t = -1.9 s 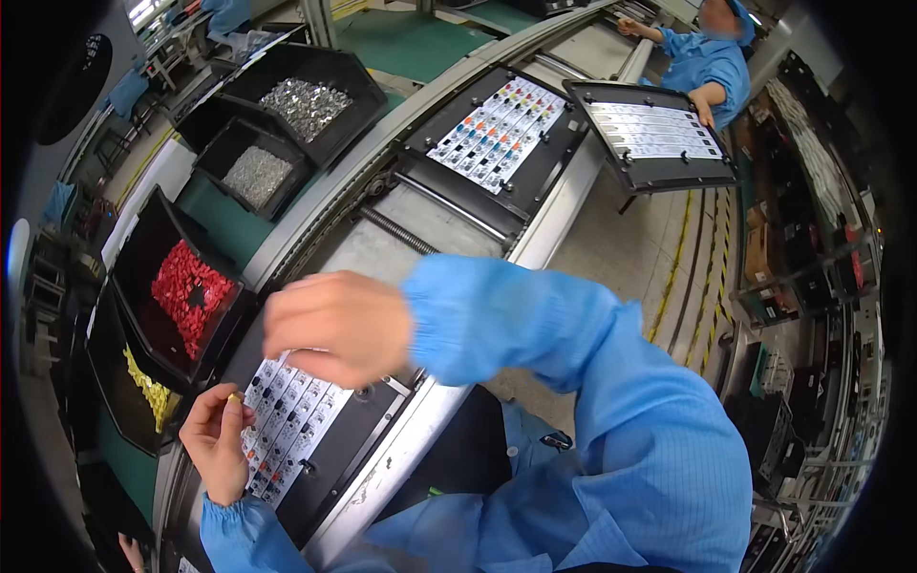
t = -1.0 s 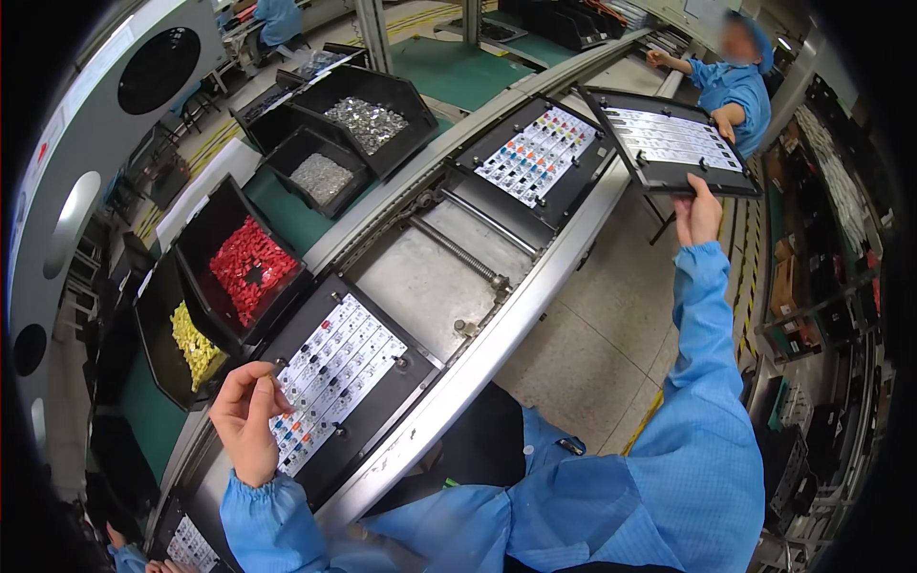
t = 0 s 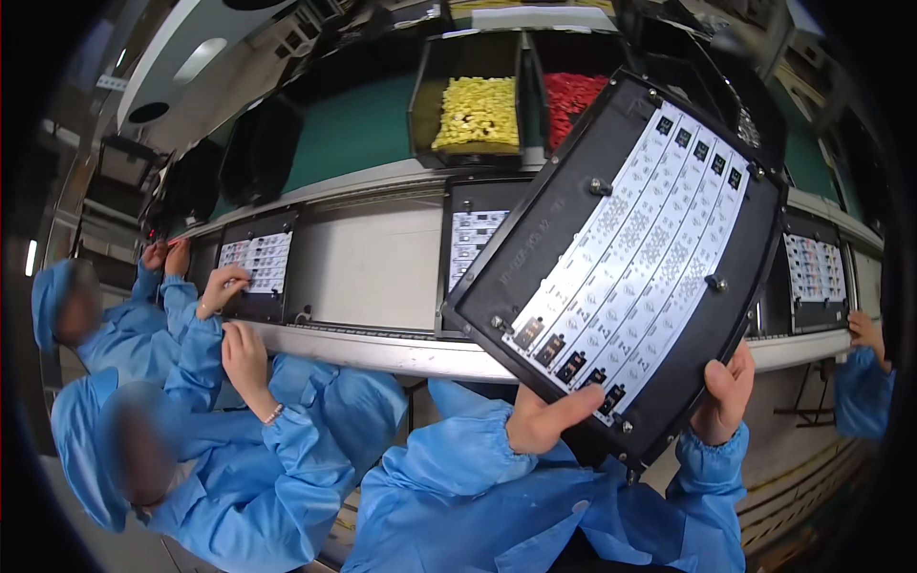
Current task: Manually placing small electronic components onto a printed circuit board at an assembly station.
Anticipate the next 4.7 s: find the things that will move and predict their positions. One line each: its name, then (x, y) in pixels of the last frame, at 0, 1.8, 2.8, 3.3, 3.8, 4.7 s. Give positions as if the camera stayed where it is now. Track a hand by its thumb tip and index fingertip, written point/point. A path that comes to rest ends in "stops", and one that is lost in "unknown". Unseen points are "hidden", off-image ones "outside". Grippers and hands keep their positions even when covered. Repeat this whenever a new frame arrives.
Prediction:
black tray with sparsely populated white circuit boards: (630, 265) (385, 239) (562, 259) (802, 352) (793, 381) (798, 333)
black tray with circuit boards and multicolored connectors: (480, 244) (653, 304) stops
left hand: (592, 397)/(600, 345) (291, 456)/(289, 440) (458, 421)/(435, 427) (705, 456)/(693, 394) (763, 436)/(764, 418) (788, 397)/(775, 418)
right hand: (719, 365)/(707, 309) (755, 316)/(747, 322) (808, 277)/(782, 270) (839, 297)/(816, 299) (828, 327)/(819, 331) (809, 252)/(810, 256)

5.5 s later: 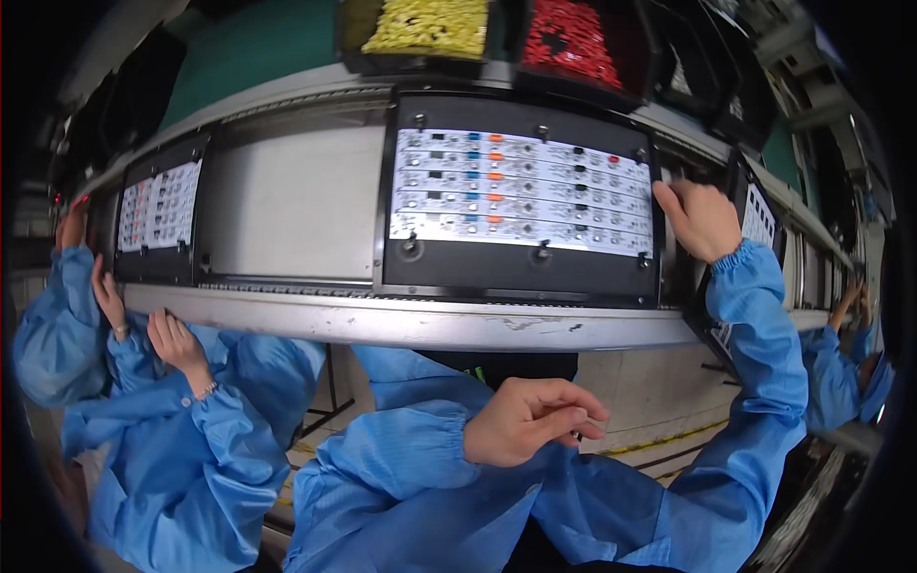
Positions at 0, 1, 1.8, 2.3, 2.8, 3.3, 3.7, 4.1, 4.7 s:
black tray with circuit boards and multicolored connectors: (521, 193) (544, 183) stops
small yellow connector: hidden (596, 275) (598, 195) (596, 157) (599, 152) (602, 148) stops
small red connector: hidden hidden hidden hidden hidden hidden hidden (651, 205) (625, 168)
left hand: (580, 414)/(601, 413) (600, 291)/(602, 254) (577, 161)/(579, 153) (593, 147)/(595, 143) (574, 141)/(586, 132) (574, 142)/(587, 133) (569, 70)/(581, 65) (473, 33)/(469, 25) (496, 20)/(491, 11)
right hand: (659, 192)/(673, 200) (665, 55)/(652, 37) (620, 72)/(614, 61) (605, 56)/(602, 42) (598, 54)/(598, 40) (605, 53)/(602, 39) (657, 66)/(637, 52) (662, 210)/(645, 198) (632, 171)/(623, 160)

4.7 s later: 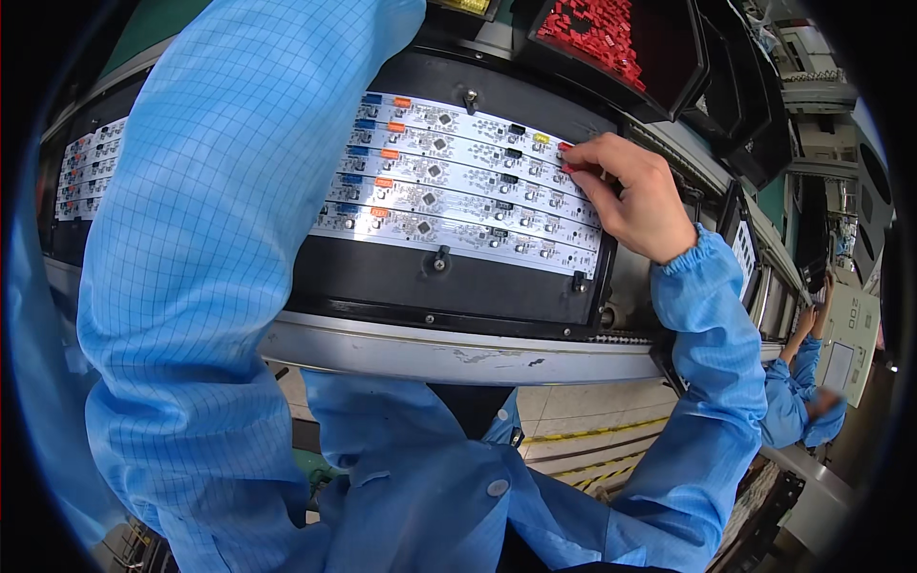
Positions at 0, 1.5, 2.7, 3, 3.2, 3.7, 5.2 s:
small yellow connector: hidden (495, 131) hidden hidden hidden hidden (554, 160)
left hand: outside (488, 142)/(498, 129) (485, 150)/(514, 145) (495, 151)/(520, 147) (504, 149)/(512, 145) (484, 151)/(509, 147) outside
right hand: (575, 175)/(564, 160) outside outside outside outside outside (603, 257)/(593, 246)

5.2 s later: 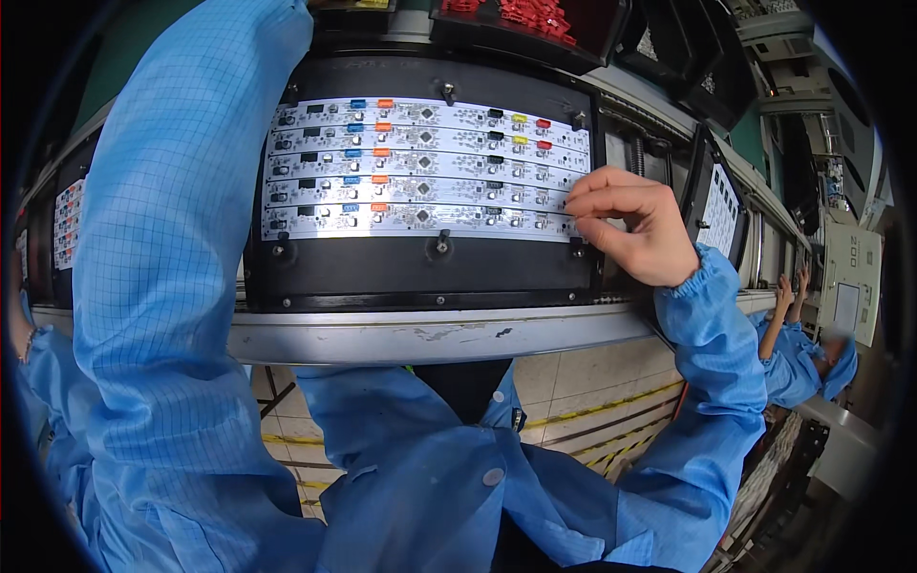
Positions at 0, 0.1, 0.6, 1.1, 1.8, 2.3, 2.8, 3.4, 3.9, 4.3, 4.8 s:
small red connector: (567, 209) (559, 194) (545, 166) (550, 165) (556, 167) (578, 170) stops
small red connector: hidden hidden hidden hidden hidden hidden hidden hidden hidden (586, 24) (582, 190)
left hand: outside outside outside outside outside outside (536, 176)/(546, 162) (525, 160)/(542, 151) (512, 161)/(532, 155) (470, 45)/(504, 42) outside
right hand: (582, 225)/(571, 216) (574, 207)/(564, 197) (560, 175)/(552, 162) (561, 172)/(557, 160) (573, 175)/(562, 165) (576, 173)/(559, 138) (507, 8)/outside outside outside (609, 62)/(597, 45) (596, 194)/(585, 178)

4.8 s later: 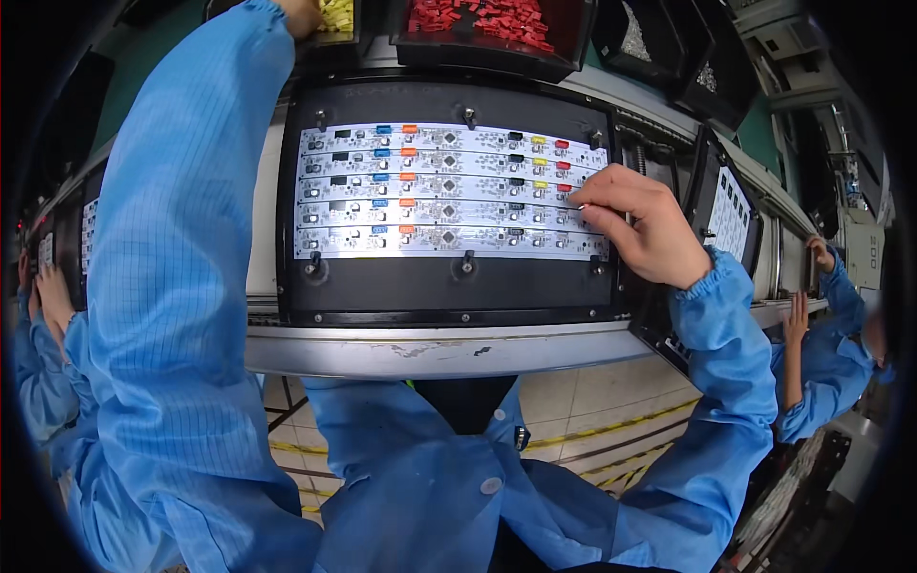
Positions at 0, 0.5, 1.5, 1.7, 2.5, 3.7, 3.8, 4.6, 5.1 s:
small yellow connector: hidden hidden hidden (397, 30) (550, 187) (569, 208) stops
small red connector: hidden hidden hidden hidden hidden (588, 47) (614, 152) (596, 232) (594, 232)
left hand: (321, 21)/(306, 6) (302, 13)/(311, 1) outside (380, 50)/(399, 14) (528, 212)/(549, 208) (397, 49)/(420, 32) (302, 1)/outside (299, 17)/(297, 3) (299, 11)/(299, 4)
right hand: (589, 212)/(576, 196) (585, 213)/(573, 200) (587, 215)/(571, 203) (593, 112)/(580, 95) (457, 13)/(465, 1) (619, 77)/(596, 51) (622, 165)/(610, 140) (606, 237)/(597, 222) (604, 236)/(598, 225)

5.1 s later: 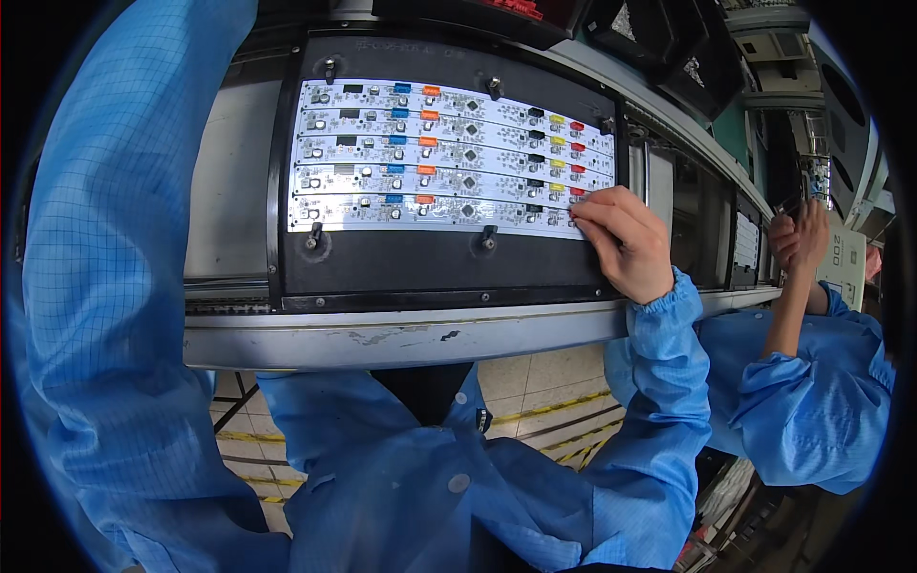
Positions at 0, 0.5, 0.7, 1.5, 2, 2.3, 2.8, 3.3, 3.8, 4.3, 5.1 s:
black tray with circuit boards and multicolored connectors: (466, 158) (466, 158) (466, 158) (466, 158) (466, 158) (466, 158) (466, 158) (473, 174) (492, 159) (561, 172) (576, 172)
black tray with circuit boards and blue and orange connectors: (76, 196) (76, 196) (76, 196) (76, 196) (76, 196) (76, 196) (76, 196) (76, 196) (76, 196) (64, 215) (97, 191)
right hand: (585, 220)/(581, 208) (614, 190)/(611, 170) (647, 162)/(645, 147) (550, 353)/(541, 328) (573, 217)/(571, 207) (574, 219)/(572, 207) (577, 227)/(570, 210) (378, 320)/(389, 311) (439, 301)/(450, 289) (553, 279)/(560, 270) (447, 270)/(485, 271)

